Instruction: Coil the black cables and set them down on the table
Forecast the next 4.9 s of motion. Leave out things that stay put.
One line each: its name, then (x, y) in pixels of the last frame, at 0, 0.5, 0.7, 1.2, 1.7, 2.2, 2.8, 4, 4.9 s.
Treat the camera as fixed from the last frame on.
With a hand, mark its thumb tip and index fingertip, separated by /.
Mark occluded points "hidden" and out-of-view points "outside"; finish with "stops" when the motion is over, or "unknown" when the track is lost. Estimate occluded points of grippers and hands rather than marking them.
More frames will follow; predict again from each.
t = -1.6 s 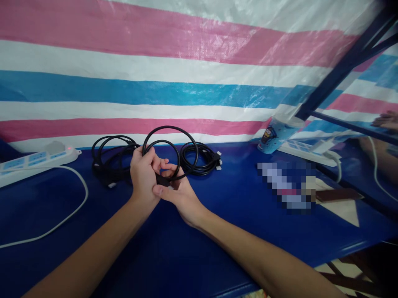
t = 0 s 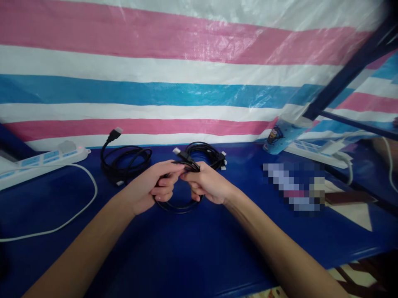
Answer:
black HDMI cable: (177, 184) (179, 183) (183, 190) (192, 198) (182, 173) (177, 170) (166, 169) (176, 196) (177, 179)
left hand: (185, 166)/(177, 176) (180, 171)/(176, 168) (187, 175)/(187, 173) (200, 182)/(202, 172) (184, 169)/(179, 153) (159, 149)/(176, 149) (154, 154)/(138, 168) (189, 169)/(182, 179) (180, 176)/(177, 161)
right hand: (181, 179)/(182, 179) (178, 170)/(178, 174) (181, 178)/(176, 176) (194, 188)/(188, 185) (184, 166)/(180, 166) (183, 164)/(180, 159) (197, 150)/(174, 157) (183, 185)/(177, 176) (183, 174)/(178, 172)

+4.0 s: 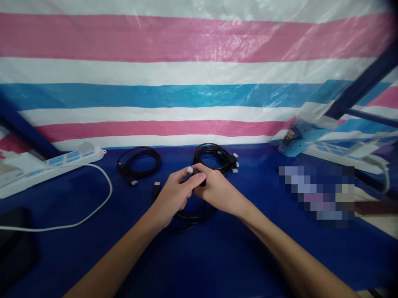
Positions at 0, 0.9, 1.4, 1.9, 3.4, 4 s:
black HDMI cable: (188, 199) (189, 181) (181, 180) (178, 167) (188, 185) (195, 200)
left hand: (202, 171)/(194, 181) (193, 178)/(189, 163) (179, 171)/(168, 170) (171, 162)/(168, 173) (186, 171)/(185, 169) (195, 180)/(202, 175)
right hand: (195, 188)/(188, 178) (195, 177)/(191, 174) (197, 168)/(191, 177) (179, 181)/(180, 179) (189, 178)/(189, 177) (196, 196)/(194, 201)

